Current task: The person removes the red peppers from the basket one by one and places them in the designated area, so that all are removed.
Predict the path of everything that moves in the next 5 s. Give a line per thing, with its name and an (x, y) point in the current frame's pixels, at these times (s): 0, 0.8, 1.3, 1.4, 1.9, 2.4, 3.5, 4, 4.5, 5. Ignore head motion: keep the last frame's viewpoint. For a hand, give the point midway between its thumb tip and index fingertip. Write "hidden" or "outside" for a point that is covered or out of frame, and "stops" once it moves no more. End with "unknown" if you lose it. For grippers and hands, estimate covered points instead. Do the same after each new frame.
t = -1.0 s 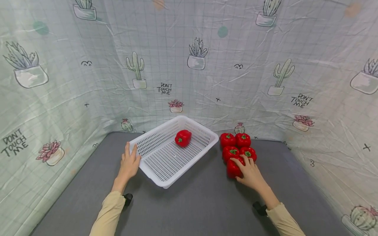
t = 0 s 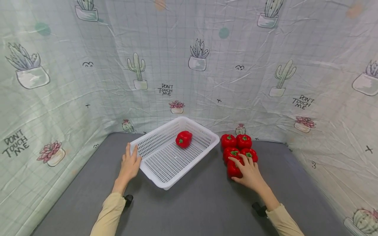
right hand: (230, 168) (211, 148) (196, 132) (193, 129) (183, 115) (181, 117) (174, 138) (175, 141) (174, 140) (170, 139)

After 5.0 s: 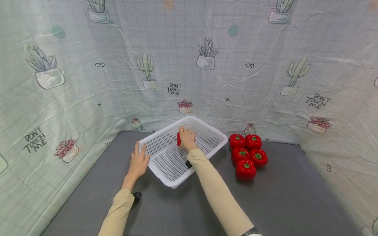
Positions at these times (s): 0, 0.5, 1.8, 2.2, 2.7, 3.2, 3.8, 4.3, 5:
red bell pepper: (184, 138) (183, 133) (189, 130) (196, 131) (204, 135) (218, 147) (236, 159) (256, 168) (272, 170)
right hand: (178, 138) (177, 133) (184, 130) (192, 131) (201, 136) (215, 147) (231, 158) (251, 168) (269, 170)

